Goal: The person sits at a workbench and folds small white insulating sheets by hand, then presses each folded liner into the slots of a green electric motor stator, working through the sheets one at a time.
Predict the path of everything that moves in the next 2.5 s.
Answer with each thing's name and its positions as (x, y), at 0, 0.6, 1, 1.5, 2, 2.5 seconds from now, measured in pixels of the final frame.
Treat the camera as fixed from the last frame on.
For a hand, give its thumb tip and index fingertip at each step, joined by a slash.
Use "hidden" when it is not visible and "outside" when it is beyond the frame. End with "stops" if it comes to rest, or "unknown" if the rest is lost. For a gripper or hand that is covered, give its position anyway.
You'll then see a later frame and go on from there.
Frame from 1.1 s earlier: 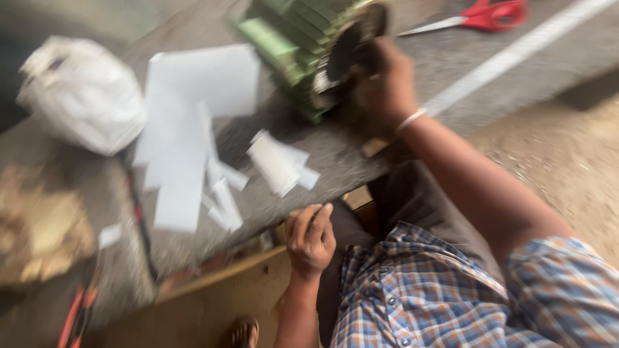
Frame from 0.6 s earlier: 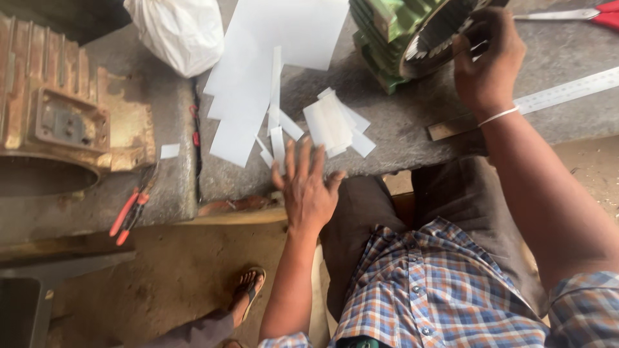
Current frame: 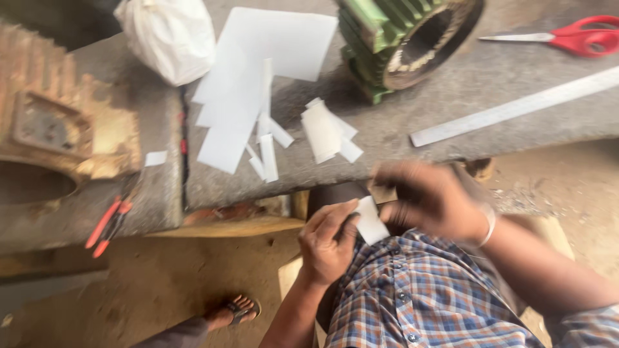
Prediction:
small white insulating sheet: (370, 220) (418, 240) (415, 240) (412, 238) (417, 234) (406, 232)
left hand: (356, 216)/(352, 205) (417, 220)/(413, 206) (414, 221)/(410, 210) (412, 218)/(407, 211) (412, 218)/(409, 212) (403, 220)/(406, 216)
right hand: (397, 199)/(393, 174) (425, 221)/(423, 212) (423, 224)/(417, 211) (421, 222)/(415, 214) (424, 215)/(420, 214) (422, 219)/(412, 221)

